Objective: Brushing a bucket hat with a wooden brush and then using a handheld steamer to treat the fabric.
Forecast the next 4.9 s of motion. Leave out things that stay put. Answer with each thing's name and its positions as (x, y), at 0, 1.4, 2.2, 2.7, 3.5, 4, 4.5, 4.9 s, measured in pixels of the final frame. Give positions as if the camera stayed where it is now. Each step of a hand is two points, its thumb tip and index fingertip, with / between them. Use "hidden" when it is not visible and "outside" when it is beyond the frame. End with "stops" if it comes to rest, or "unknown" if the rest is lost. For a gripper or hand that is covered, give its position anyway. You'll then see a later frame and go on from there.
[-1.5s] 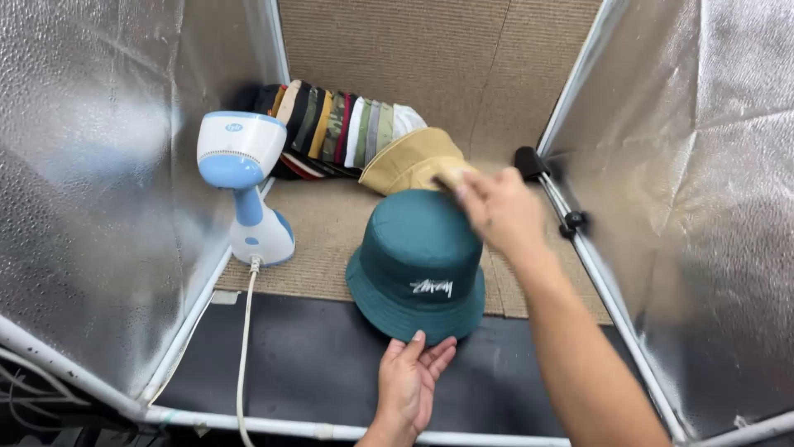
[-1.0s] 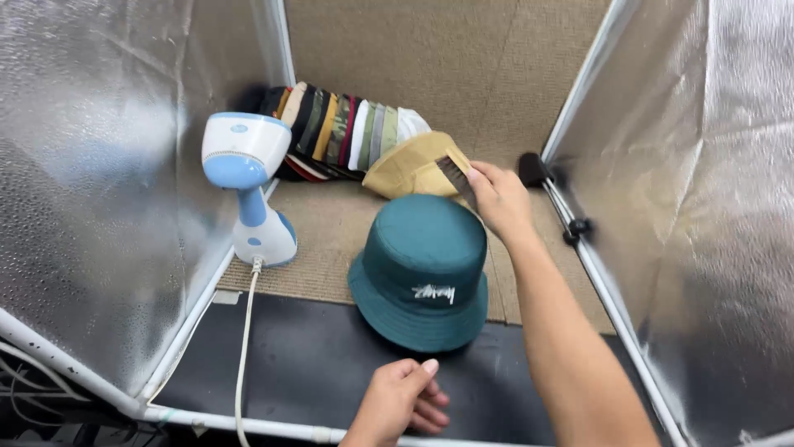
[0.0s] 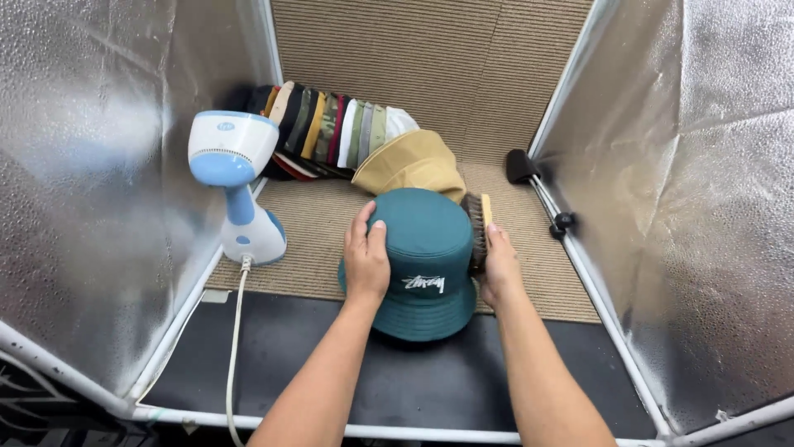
teal bucket hat: (416, 263) (405, 270) (406, 269) (406, 271) (405, 265) (398, 262) stops
wooden bristle brush: (479, 231) (463, 279) (458, 302) (488, 263) (476, 231) (449, 275) (452, 286) (447, 303)
left hand: (378, 223)/(373, 204) (404, 213)/(393, 197) (405, 211)/(395, 199) (402, 211)/(393, 199) (380, 214)/(355, 199) (401, 199)/(385, 189) (395, 202)/(385, 190) (394, 201)/(385, 191)
right hand: (492, 225)/(484, 223) (471, 272)/(472, 261) (457, 292)/(480, 281) (494, 260)/(508, 247) (491, 224)/(480, 215) (450, 269)/(477, 251) (452, 275)/(473, 271) (451, 291)/(465, 286)

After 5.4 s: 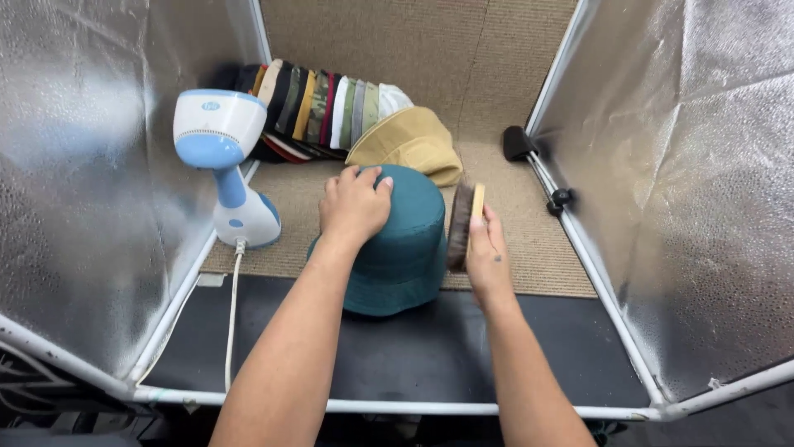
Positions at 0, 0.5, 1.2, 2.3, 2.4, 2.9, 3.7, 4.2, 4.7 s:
teal bucket hat: (392, 241) (389, 240) (390, 241) (398, 244) (394, 241) (404, 228) (400, 240) stops
wooden bristle brush: (468, 226) (447, 254) (459, 207) (490, 231) (441, 239) (399, 270) (456, 264) (462, 242) (447, 283)
left hand: (384, 181)/(376, 171) (383, 179)/(375, 169) (382, 180)/(376, 170) (368, 181)/(360, 160) (395, 171)/(385, 157) (397, 179)/(390, 169) stops
right hand: (470, 211)/(476, 202) (450, 244)/(447, 244) (472, 193)/(473, 187) (504, 228)/(516, 213) (442, 253)/(488, 229) (384, 296)/(416, 252) (452, 248)/(464, 240) (461, 232)/(485, 213) (447, 271)/(471, 269)

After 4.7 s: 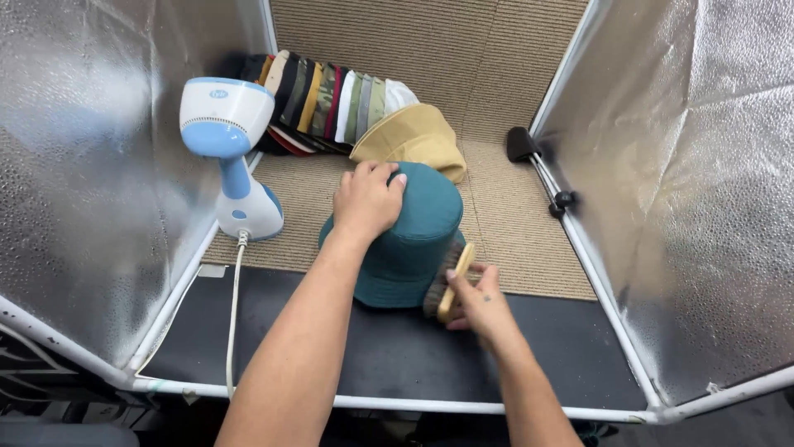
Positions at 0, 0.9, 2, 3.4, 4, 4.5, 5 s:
wooden bristle brush: (450, 281) (446, 271) (481, 227) (452, 242) (474, 224) (443, 238) (380, 280)
left hand: (400, 177)/(394, 169) (398, 177)/(394, 167) (374, 171)/(365, 158) (394, 175)/(386, 164) (394, 177)/(385, 166) (393, 173)/(384, 164) (398, 180)/(390, 171)
right hand: (451, 269)/(474, 267) (449, 264)/(466, 256) (498, 218)/(497, 211) (454, 238)/(476, 233) (477, 218)/(481, 212) (431, 253)/(470, 220) (397, 298)/(388, 273)

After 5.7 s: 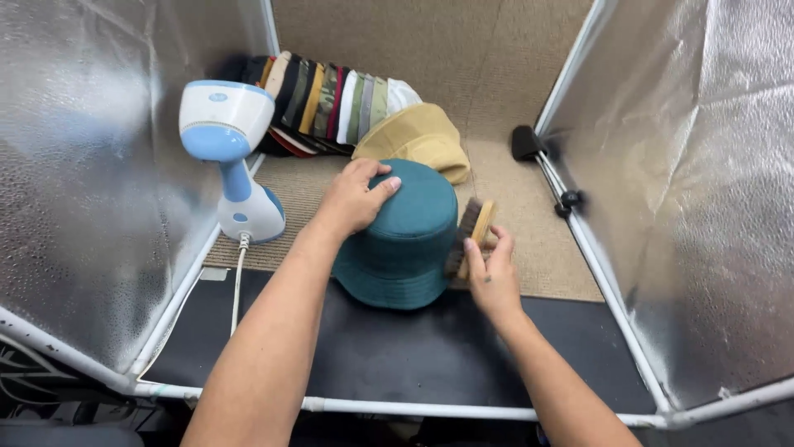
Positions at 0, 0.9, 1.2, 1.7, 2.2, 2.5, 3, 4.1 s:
wooden bristle brush: (470, 237) (465, 202) (478, 192) (473, 232) (476, 227) (439, 248) (452, 252) (468, 241)
left hand: (396, 179)/(390, 170) (395, 180)/(389, 171) (385, 174)/(376, 164) (373, 173)/(368, 160) (396, 176)/(391, 165) (398, 180)/(393, 169) (394, 178)/(390, 166) (393, 175)/(389, 164)
right hand: (467, 242)/(492, 229) (480, 194)/(476, 186) (488, 184)/(482, 183) (487, 221)/(480, 213) (467, 248)/(495, 215) (429, 274)/(461, 233) (457, 245)/(466, 234) (474, 226)/(474, 221)

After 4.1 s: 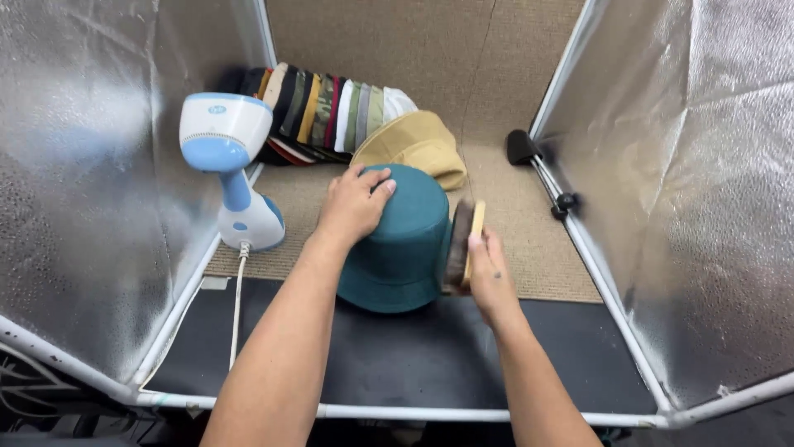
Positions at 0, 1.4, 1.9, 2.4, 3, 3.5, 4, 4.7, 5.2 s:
wooden bristle brush: (466, 245) (410, 202) (386, 148) (417, 145) (460, 185) (481, 233) (415, 271) (454, 263) (452, 237)
left hand: (392, 182)/(388, 171) (349, 184)/(335, 171) (347, 205)/(336, 195) (345, 209)/(336, 194) (358, 213)/(339, 199) (380, 175)/(362, 149) (403, 185)/(397, 176) stops
right hand: (472, 230)/(473, 225) (426, 230)/(418, 204) (395, 162)/(399, 146) (417, 142)/(427, 147) (474, 177)/(464, 179) (494, 230)/(511, 217) (403, 279)/(471, 246) (450, 257)/(493, 251) (454, 233)/(483, 208)

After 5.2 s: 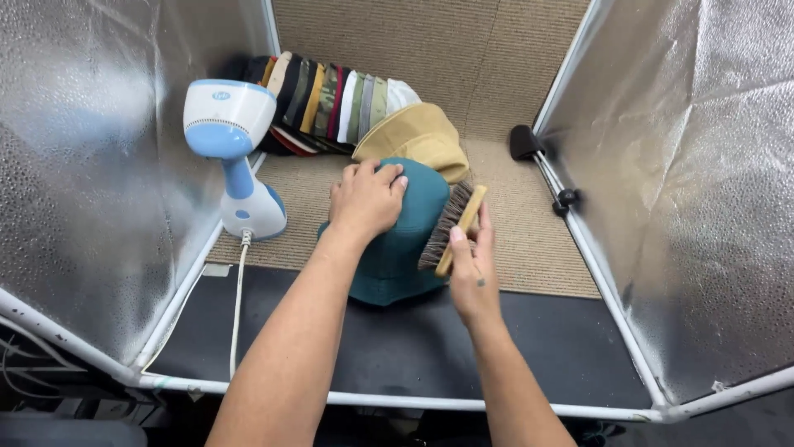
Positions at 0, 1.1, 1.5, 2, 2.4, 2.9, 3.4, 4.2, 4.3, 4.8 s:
wooden bristle brush: (453, 228) (468, 228) (470, 209) (462, 217) (467, 212) (456, 251) (470, 230) (469, 229) (456, 246) (463, 238)
right hand: (454, 225)/(484, 200) (468, 224)/(492, 223) (481, 200)/(483, 192) (471, 203)/(464, 206) (478, 204)/(470, 206) (458, 238)/(458, 245) (481, 219)/(476, 220) (482, 217)/(479, 218) (464, 227)/(460, 232) (470, 227)/(488, 220)

